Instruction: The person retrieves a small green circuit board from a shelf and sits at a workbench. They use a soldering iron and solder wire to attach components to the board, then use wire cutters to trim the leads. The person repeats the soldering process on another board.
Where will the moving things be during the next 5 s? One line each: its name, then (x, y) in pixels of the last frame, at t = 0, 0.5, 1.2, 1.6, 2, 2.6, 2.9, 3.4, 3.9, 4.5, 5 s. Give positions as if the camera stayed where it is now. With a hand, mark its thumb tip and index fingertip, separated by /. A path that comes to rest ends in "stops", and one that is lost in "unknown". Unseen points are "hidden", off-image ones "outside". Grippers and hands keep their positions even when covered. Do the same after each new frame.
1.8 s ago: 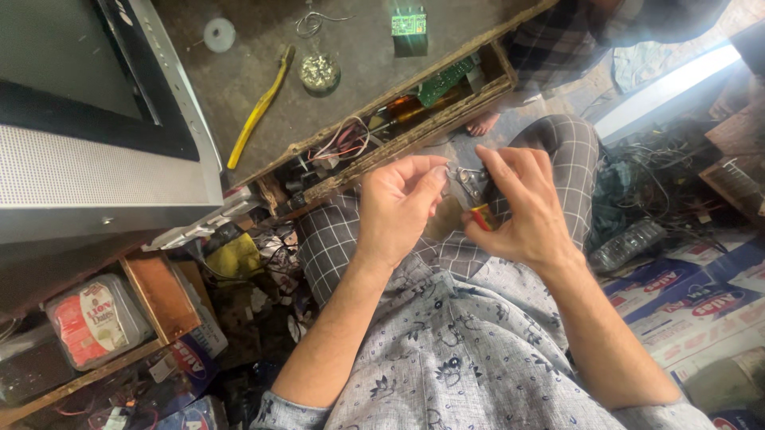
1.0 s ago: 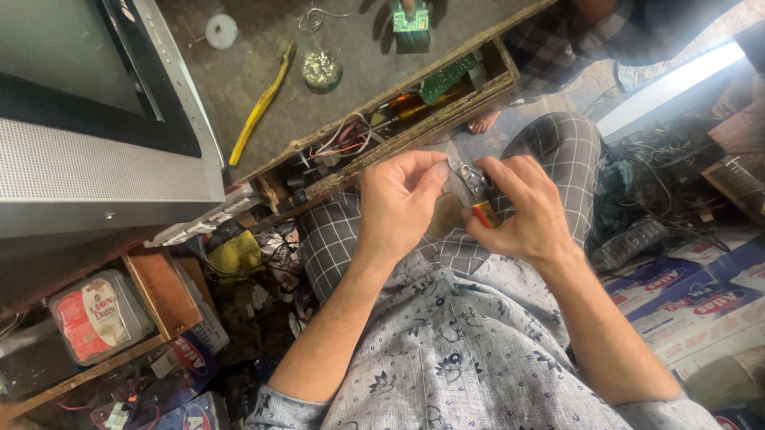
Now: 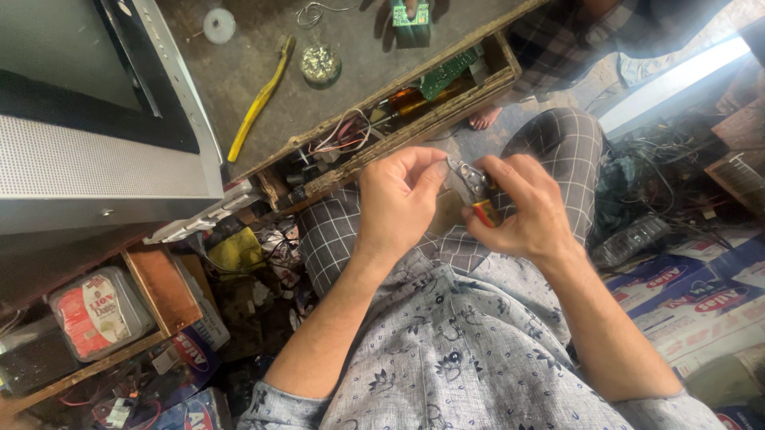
red and yellow wire cutters: (480, 195) (482, 204) (360, 77) (298, 51) (220, 17) stops
yellow soldering iron: hidden hidden hidden hidden hidden hidden (443, 162) (544, 164) (419, 107) (400, 99) (384, 96)
tiny component with wire leads: (448, 159) (444, 160) hidden hidden hidden hidden (317, 83) (318, 75) stops
left hand: (445, 165)/(447, 161) (437, 165)/(441, 163) (336, 217)/(336, 207) (290, 260)/(291, 250) (297, 193)/(300, 186) (304, 104)/(305, 94) (310, 91)/(314, 85) (312, 72)/(286, 58) stops
right hand: (475, 213)/(478, 162) (500, 216)/(448, 209) (314, 116)/(293, 9) unknown

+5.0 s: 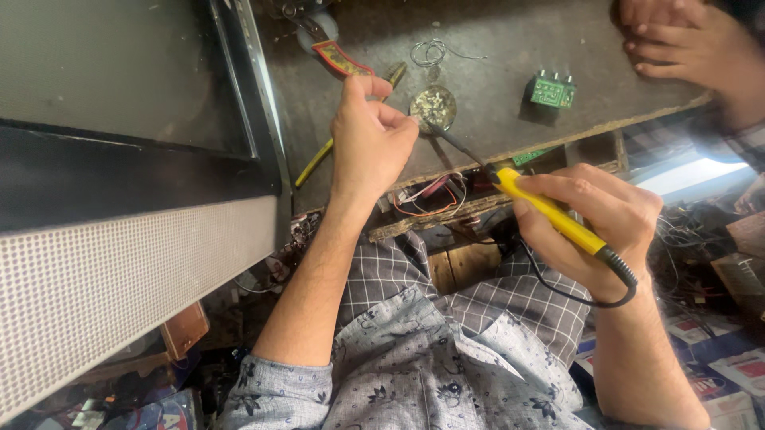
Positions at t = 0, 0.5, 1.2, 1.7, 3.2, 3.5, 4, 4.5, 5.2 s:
yellow soldering iron: (528, 198) (589, 236) (591, 350) (593, 351) (593, 352) (592, 348) (608, 349) (597, 344) (644, 357)
tiny component with wire leads: (421, 121) (418, 119) (501, 218) (511, 226) (513, 219) (518, 221) (517, 216) (523, 225) (523, 212)
left hand: (410, 118)/(383, 87) (413, 121)/(402, 95) (493, 222)/(490, 211) (507, 233)/(504, 224) (503, 218)/(505, 207) (509, 220)/(511, 209) (502, 216)/(502, 210) (517, 230)/(518, 217) (518, 214)/(520, 202)
right hand: (523, 196)/(527, 179) (597, 235)/(603, 214) (593, 365)/(617, 358) (593, 367)/(619, 359) (596, 367)/(620, 358) (596, 364)/(620, 355) (612, 362)/(635, 357) (602, 359)/(625, 351) (646, 383)/(668, 367)

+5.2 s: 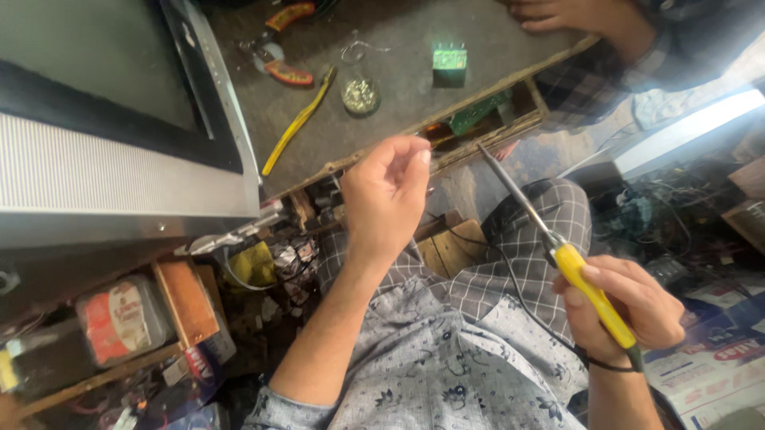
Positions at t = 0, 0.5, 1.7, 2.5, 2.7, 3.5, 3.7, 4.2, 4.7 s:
yellow soldering iron: (567, 259) (607, 250) (570, 180) (545, 144) (543, 144) (546, 147) (543, 147) (557, 149) (579, 190)
tiny component with wire leads: (430, 149) (451, 139) (454, 64) stops
left hand: (425, 151)/(427, 142) (445, 141)/(446, 136) (449, 69)/(447, 59) stops
right hand: (572, 282)/(590, 264) (612, 269)/(631, 256) (576, 195)/(595, 180) (546, 152)/(558, 137) (543, 151)/(555, 136) (553, 156)/(562, 142) (550, 154)/(560, 140) (568, 160)/(578, 149) (596, 202)/(604, 194)

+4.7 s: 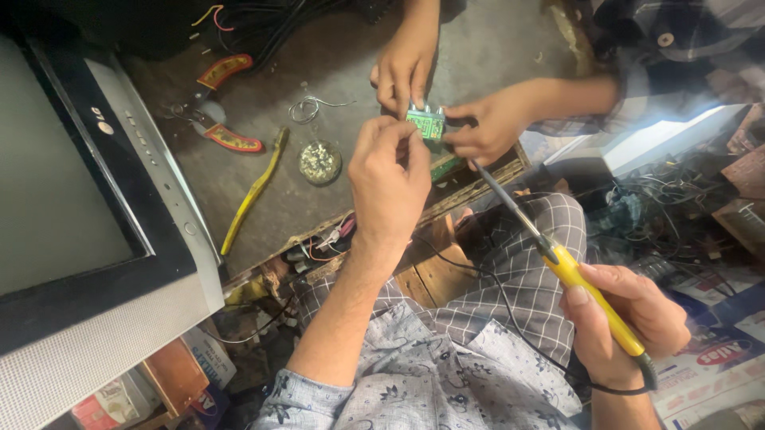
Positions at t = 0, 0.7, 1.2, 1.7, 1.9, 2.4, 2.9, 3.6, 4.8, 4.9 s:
yellow soldering iron: (562, 265) (543, 253) (563, 262) (569, 270) (569, 269) (568, 265) (567, 264) (533, 237) (514, 235) (512, 234)
tiny component with wire leads: (418, 129) (418, 129) (405, 141) (427, 140) (427, 136) (427, 135) (432, 136) (430, 131) (433, 131) hidden
left hand: (415, 135)/(413, 125) (415, 133)/(414, 124) (400, 144)/(389, 124) (419, 144)/(420, 132) (419, 142)/(421, 126) (419, 142)/(421, 124) (426, 140)/(427, 126) stops
right hand: (579, 281)/(588, 271) (561, 272)/(571, 256) (582, 278)/(590, 270) (586, 286)/(595, 276) (587, 287)/(597, 275) (593, 286)/(605, 271) (588, 286)/(601, 270) (534, 241)/(549, 224) (516, 239)/(526, 230) (515, 241)/(525, 231)

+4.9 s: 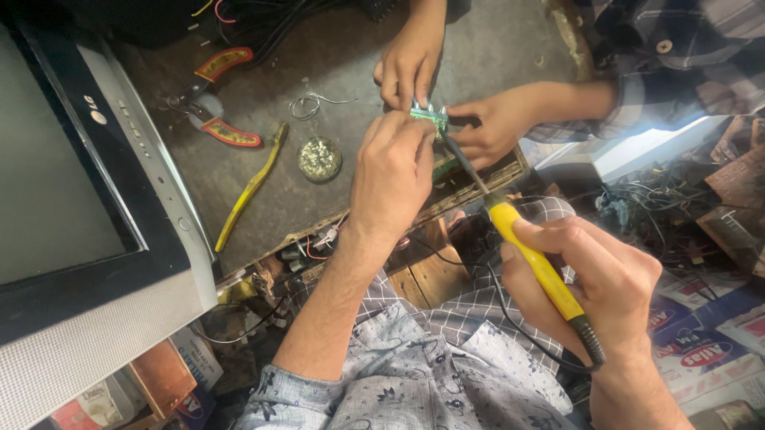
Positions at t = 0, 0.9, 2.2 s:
yellow soldering iron: (514, 233) (623, 287) hidden
right hand: (517, 240)/(527, 230) (688, 344)/(668, 304) (392, 228)/(383, 216)

